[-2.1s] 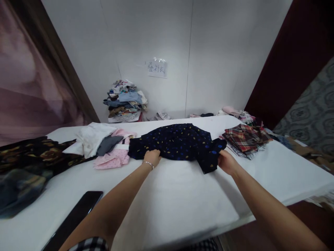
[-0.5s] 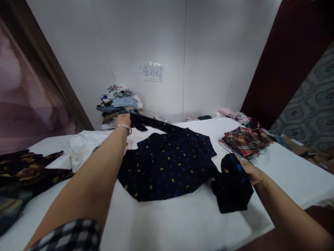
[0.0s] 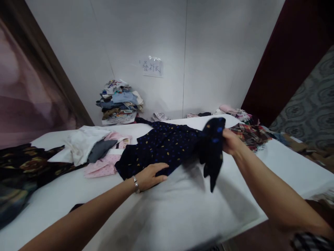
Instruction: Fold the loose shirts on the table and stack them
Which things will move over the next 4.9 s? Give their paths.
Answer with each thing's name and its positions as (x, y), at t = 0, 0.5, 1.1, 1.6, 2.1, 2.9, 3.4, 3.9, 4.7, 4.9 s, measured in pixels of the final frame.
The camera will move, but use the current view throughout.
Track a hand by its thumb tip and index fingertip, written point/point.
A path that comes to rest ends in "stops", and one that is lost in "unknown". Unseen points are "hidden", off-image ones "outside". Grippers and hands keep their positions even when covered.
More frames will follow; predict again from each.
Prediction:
navy shirt with blue and yellow dots: (167, 146) (163, 146) (169, 150) (169, 154) (168, 156) (171, 156) (174, 165) (169, 147) (172, 149) (173, 151)
left hand: (166, 175)/(168, 165) (144, 180)/(143, 174) (140, 178)/(137, 180) (121, 186)/(130, 182) unknown
right hand: (213, 131)/(211, 131) (204, 149)/(202, 143) (233, 150)/(226, 148) (205, 148)/(202, 145) (209, 151)/(207, 150) (191, 152)/(189, 152) (284, 183)/(278, 188) (220, 107)/(217, 108) (227, 151)/(228, 154) (234, 151)/(237, 155)

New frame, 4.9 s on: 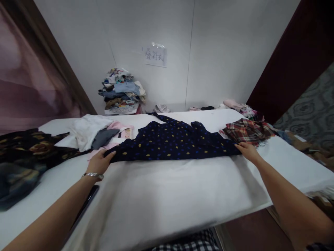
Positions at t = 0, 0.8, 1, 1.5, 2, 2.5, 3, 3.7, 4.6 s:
navy shirt with blue and yellow dots: (173, 142) (171, 147) (169, 148) (173, 147) (174, 146) (172, 149) (170, 149) (174, 147) (171, 156)
left hand: (116, 152)/(114, 155) (148, 164)/(148, 156) (156, 158)/(156, 154) (167, 149)/(169, 152) (153, 115)/(158, 117) (131, 151)/(128, 152) unknown
right hand: (234, 145)/(236, 150) (207, 143)/(209, 141) (205, 137)/(206, 138) (206, 152)/(203, 148) (214, 140)/(209, 135) (221, 155)/(212, 150) (225, 156)/(219, 153) (229, 159)/(221, 155) (194, 129)/(193, 129)

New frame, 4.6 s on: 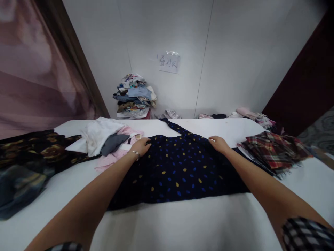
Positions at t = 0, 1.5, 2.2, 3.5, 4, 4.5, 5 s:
navy shirt with blue and yellow dots: (183, 169) (186, 173) (186, 174) (185, 173) (192, 171) (191, 175) (196, 174)
left hand: (150, 144)/(151, 141) (151, 139)/(152, 137) (139, 159)/(143, 157) (167, 172)/(165, 159) (167, 171)/(171, 172) (150, 153)/(149, 154) (159, 159)/(159, 160)
right hand: (209, 140)/(207, 139) (211, 100)/(209, 101) (294, 135)/(291, 133) (224, 149)/(216, 143) (229, 154)/(222, 152) (235, 159)/(234, 157) (237, 152)/(238, 152)

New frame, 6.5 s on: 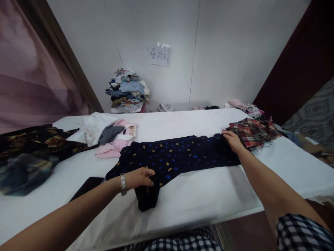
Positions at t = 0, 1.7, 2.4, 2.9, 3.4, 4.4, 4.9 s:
navy shirt with blue and yellow dots: (178, 157) (180, 157) (178, 156) (177, 157) (170, 157) (173, 157) (173, 159)
left hand: (155, 183)/(154, 182) (137, 153)/(137, 151) (126, 141)/(125, 143) (137, 147)/(135, 141) (136, 144)/(132, 142) (142, 147)/(139, 145) unknown
right hand: (222, 135)/(220, 134) (222, 137)/(221, 136) (214, 139)/(214, 139) (216, 135)/(216, 135) (214, 150)/(212, 146) unknown

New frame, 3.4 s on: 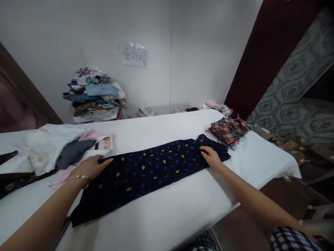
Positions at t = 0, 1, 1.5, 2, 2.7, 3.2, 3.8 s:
left hand: (115, 159)/(109, 158) (124, 162)/(119, 159) unknown

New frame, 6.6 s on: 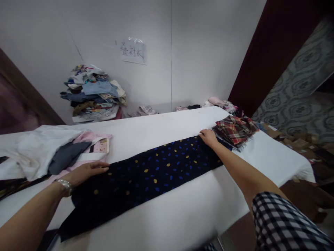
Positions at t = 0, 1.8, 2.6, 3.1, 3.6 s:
navy shirt with blue and yellow dots: (159, 172) (179, 165) (184, 165) (198, 158) (193, 161)
right hand: (198, 135)/(198, 134) (150, 177)/(150, 164) (157, 164)/(155, 154) (182, 142)/(178, 138) (152, 173)/(151, 158)

